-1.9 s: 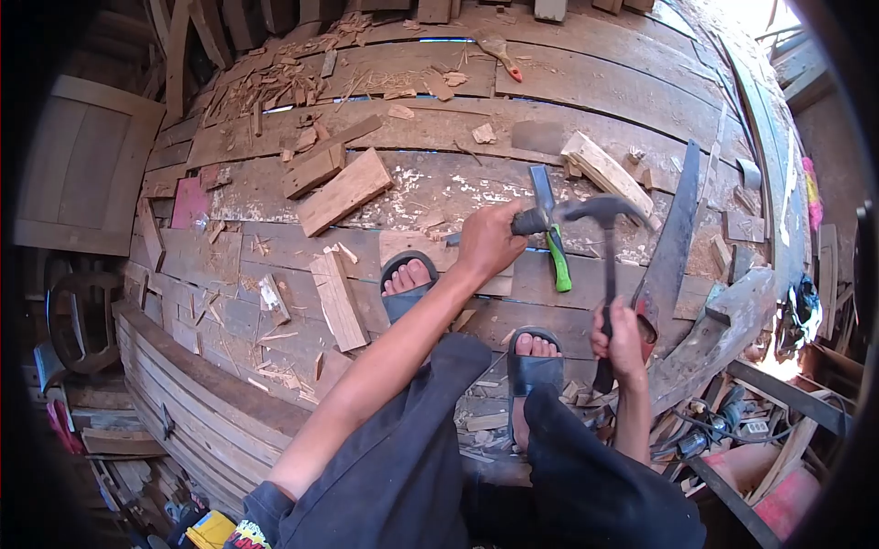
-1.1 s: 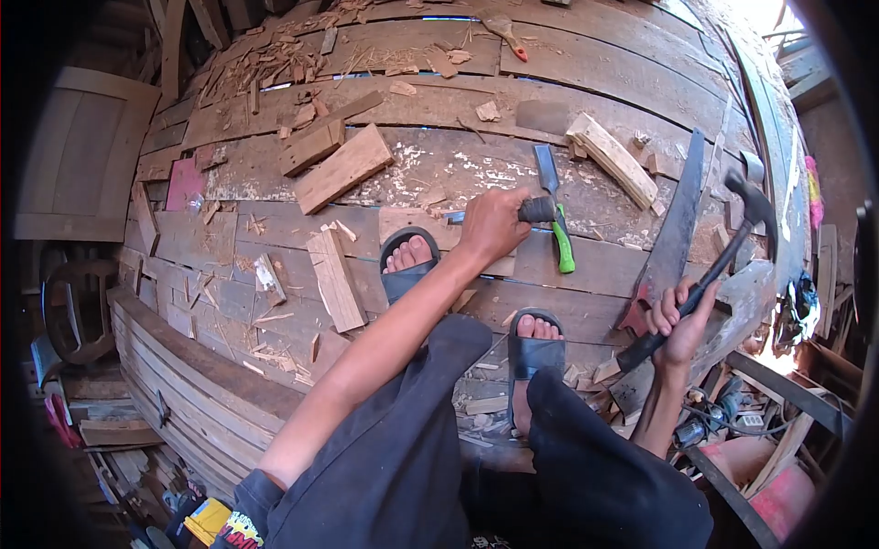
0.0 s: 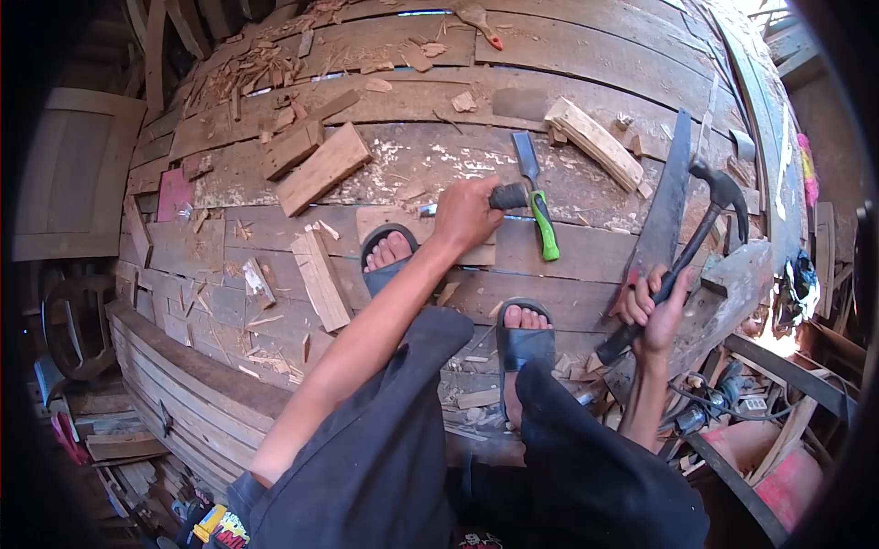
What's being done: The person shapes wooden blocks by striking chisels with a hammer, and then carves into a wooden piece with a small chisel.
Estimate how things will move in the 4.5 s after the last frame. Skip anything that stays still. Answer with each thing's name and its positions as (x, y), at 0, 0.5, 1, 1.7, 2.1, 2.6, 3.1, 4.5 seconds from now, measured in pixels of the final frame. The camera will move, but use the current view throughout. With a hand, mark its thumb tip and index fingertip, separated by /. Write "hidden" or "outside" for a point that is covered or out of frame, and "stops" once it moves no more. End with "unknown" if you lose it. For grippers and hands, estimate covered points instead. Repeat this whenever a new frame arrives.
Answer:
claw hammer with black handle: (695, 244) (698, 245) (696, 256) (591, 260) (706, 261) (692, 246) (692, 230) (541, 224)
chisel with black handle: (478, 203) (475, 204) (475, 206) (470, 204) (469, 205) (459, 203) (448, 204) (427, 200)
left hand: (497, 208)/(495, 196) (495, 208)/(491, 198) (494, 212)/(492, 201) (489, 209)/(488, 195) (488, 211)/(487, 199) (477, 208)/(476, 196) (468, 209)/(469, 195) (444, 198)/(440, 185)
right hand: (688, 266)/(651, 287) (701, 269)/(663, 285) (697, 273)/(664, 295) (599, 278)/(580, 311) (705, 272)/(674, 286) (690, 258)/(658, 277) (699, 252)/(660, 277) (558, 240)/(549, 281)

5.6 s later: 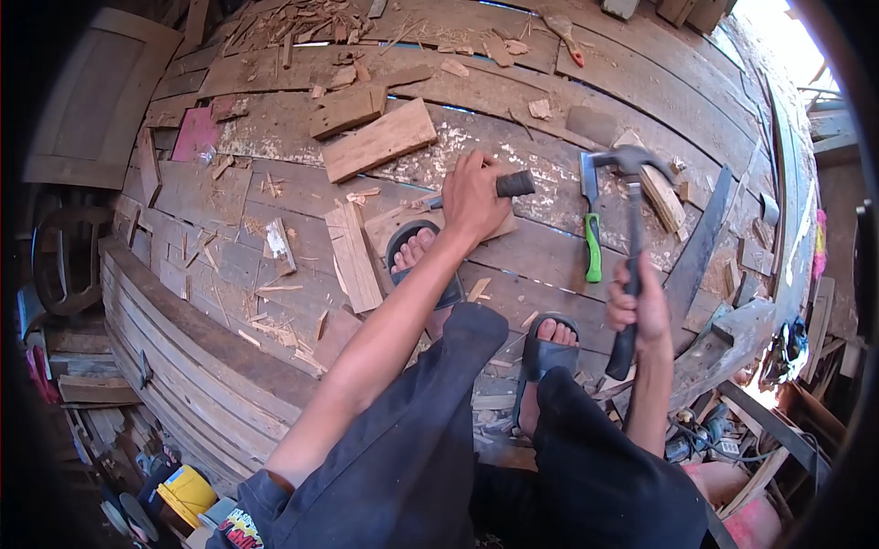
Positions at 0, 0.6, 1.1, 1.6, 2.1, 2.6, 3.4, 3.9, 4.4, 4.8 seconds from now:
claw hammer with black handle: (635, 231) (672, 225) (640, 223) (633, 239) (623, 245) (608, 265) (606, 256) (610, 177) (629, 214) (640, 216)
chisel with black handle: (482, 194) (472, 192) (465, 192) (370, 194) (326, 173) (356, 199) (394, 161) (547, 194) (511, 199) (513, 183)
flat notched wooden workpiece: (431, 220) (431, 220) (431, 220) (431, 220) (431, 220) (437, 202) (449, 214) stops
left hand: (501, 196)/(502, 178) (489, 193)/(491, 177) (482, 197)/(486, 179) (391, 164)/(388, 193) (348, 138)/(350, 160) (395, 195)/(374, 205) (424, 155)/(407, 166) (577, 200)/(571, 193) (534, 207)/(529, 201) (538, 192)/(531, 191)
right hand: (650, 246)/(626, 281) (683, 238)/(652, 267) (653, 233)/(629, 265) (657, 245)/(625, 277) (641, 252)/(610, 285) (622, 274)/(602, 306) (610, 272)/(601, 290) (630, 187)/(593, 202) (649, 224)/(610, 237) (664, 230)/(622, 239)

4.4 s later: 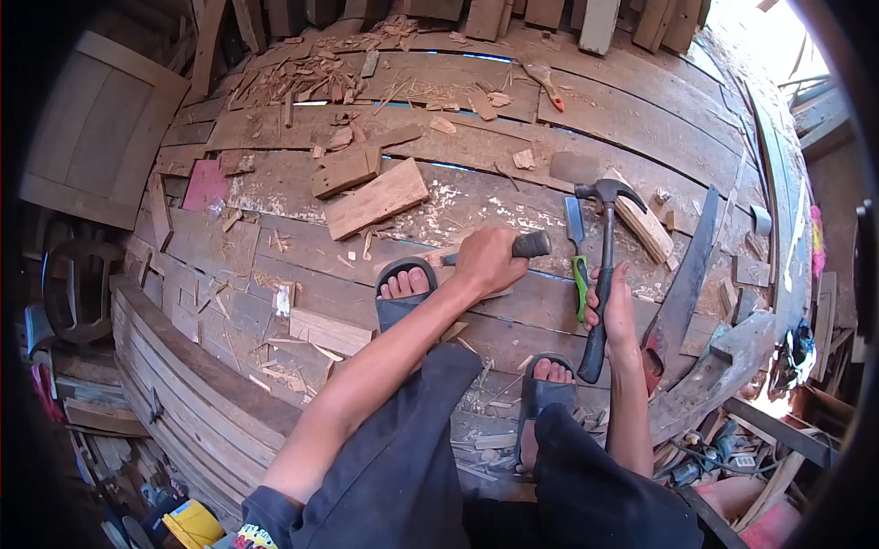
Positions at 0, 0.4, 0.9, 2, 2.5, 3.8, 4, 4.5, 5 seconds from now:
claw hammer with black handle: (608, 254) (619, 255) (618, 272) (580, 293) (609, 269) (567, 257) (599, 268) (600, 282) (604, 294)
chisel with black handle: (497, 251) (497, 237) (497, 251) (479, 245) (470, 233) (440, 220) (364, 190) (380, 270) (454, 228)
flat notched wooden workpiece: (448, 269) (448, 269) (448, 269) (448, 269) (448, 269) (448, 269) (448, 269) (438, 253) (502, 252)
left hand: (518, 257)/(514, 252) (519, 243)/(514, 243) (517, 256)/(515, 252) (500, 249)/(497, 242) (490, 234)/(486, 229) (458, 209)/(452, 214) (376, 158)/(371, 173) (408, 296)/(398, 261) (464, 258)/(474, 224)
right hand: (627, 262)/(592, 278) (642, 265)/(604, 279) (637, 281)/(604, 297) (607, 309)/(586, 326) (608, 286)/(589, 305) (579, 269)/(563, 292) (604, 268)/(588, 292) (608, 285)/(590, 311) (611, 298)/(593, 321)

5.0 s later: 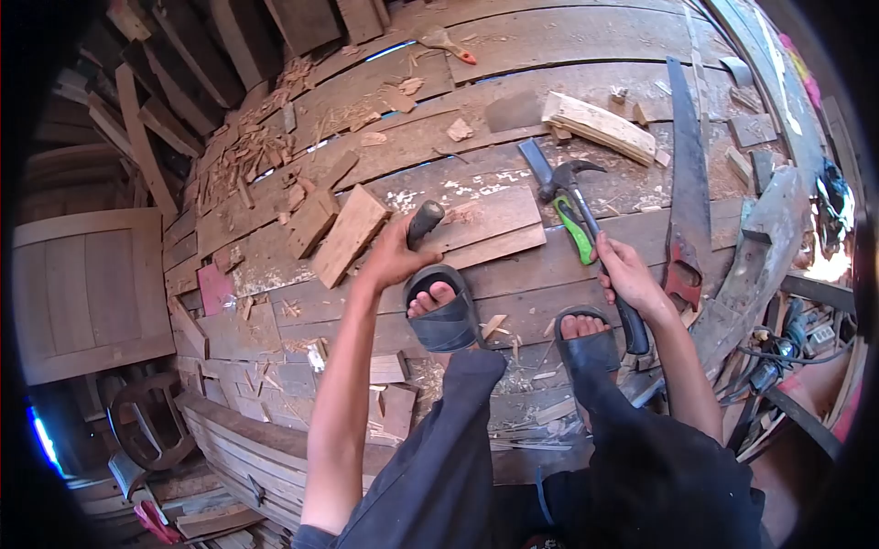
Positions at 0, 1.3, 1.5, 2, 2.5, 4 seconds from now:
claw hammer with black handle: (592, 231) (648, 233) (653, 229) (672, 223) (723, 211) (733, 200)
chisel with black handle: (415, 233) (523, 202) (511, 189) (524, 202) (526, 211) (500, 208)
flat notched wooden workpiece: (481, 229) (454, 241) stops
left hand: (437, 257)/(433, 219) (548, 197)/(547, 184) (536, 180)/(532, 175) (542, 201)/(541, 186) (546, 214)/(546, 204) (520, 206)/(522, 198)
right hand: (599, 233)/(594, 263) (655, 234)/(640, 259) (664, 232)/(645, 257) (673, 259)/(652, 274) (720, 240)/(685, 247) (737, 236)/(705, 252)

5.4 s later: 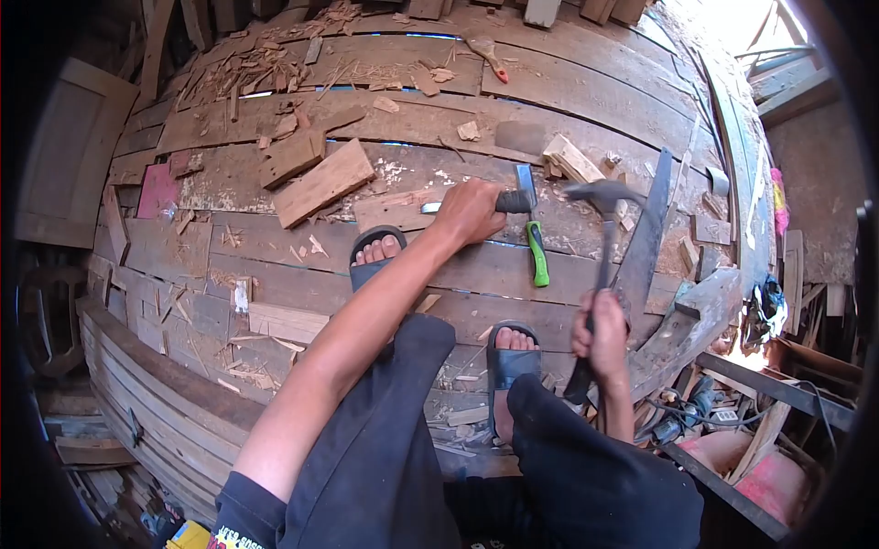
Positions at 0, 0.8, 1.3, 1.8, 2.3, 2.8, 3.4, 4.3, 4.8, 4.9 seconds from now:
claw hammer with black handle: (604, 266) (654, 256) (651, 239) (648, 231) (624, 214) (636, 202) (543, 217) (571, 237) (570, 247) (568, 249)
chisel with black handle: (479, 205) (473, 197) (465, 191) (457, 191) (446, 177) (448, 182) (444, 182) (364, 181) (299, 173) (324, 186)
left hand: (498, 212)/(500, 204) (491, 201)/(492, 192) (482, 194)/(481, 188) (471, 194)/(473, 184) (464, 179)/(463, 173) (471, 183)/(464, 176) (461, 184)/(456, 177) (392, 159)/(392, 173) (323, 152)/(320, 170) (344, 183)/(331, 189)
right hand: (604, 288)/(583, 307) (655, 267)/(623, 272) (656, 252)/(624, 259) (651, 238)/(620, 247) (627, 223)/(600, 242) (630, 214)/(599, 232) (560, 215)/(548, 243) (586, 242)/(566, 272) (580, 254)/(564, 283) (578, 259)/(562, 287)

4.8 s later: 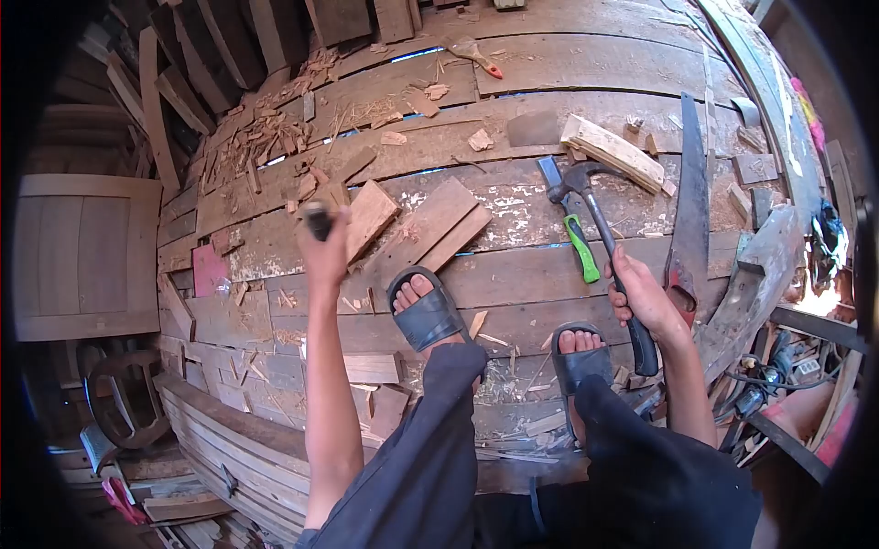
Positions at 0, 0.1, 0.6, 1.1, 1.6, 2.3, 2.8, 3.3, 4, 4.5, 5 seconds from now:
claw hammer with black handle: (607, 239) (606, 242) (613, 252) (613, 251) (613, 252) (640, 198) (649, 148) (615, 162) (606, 201) (634, 207) (629, 228)
chisel with black handle: (323, 236) (354, 237) (395, 245) (416, 240) (491, 161) (468, 179) (482, 188) (439, 203) (496, 216) (468, 196) (499, 218)
flat notched wooden workpiece: (431, 232) (431, 232) (448, 237) (466, 236) stops
left hand: (338, 210)/(342, 227) (371, 230)/(362, 237) (426, 241)/(410, 250) (445, 241)/(426, 249) (528, 139)/(507, 159) (488, 169)/(478, 182) (500, 178)/(492, 184) (459, 185)/(454, 193) (513, 212)/(509, 202) (491, 189)/(475, 176) (513, 207)/(504, 192)
right hand: (618, 245)/(609, 278) (618, 250)/(609, 282) (620, 255)/(613, 285) (618, 255)/(612, 286) (622, 255)/(615, 287) (649, 215)/(634, 223) (664, 159)/(644, 173) (626, 170)/(610, 187) (623, 215)/(603, 226) (648, 215)/(629, 226) (643, 237)/(623, 245)

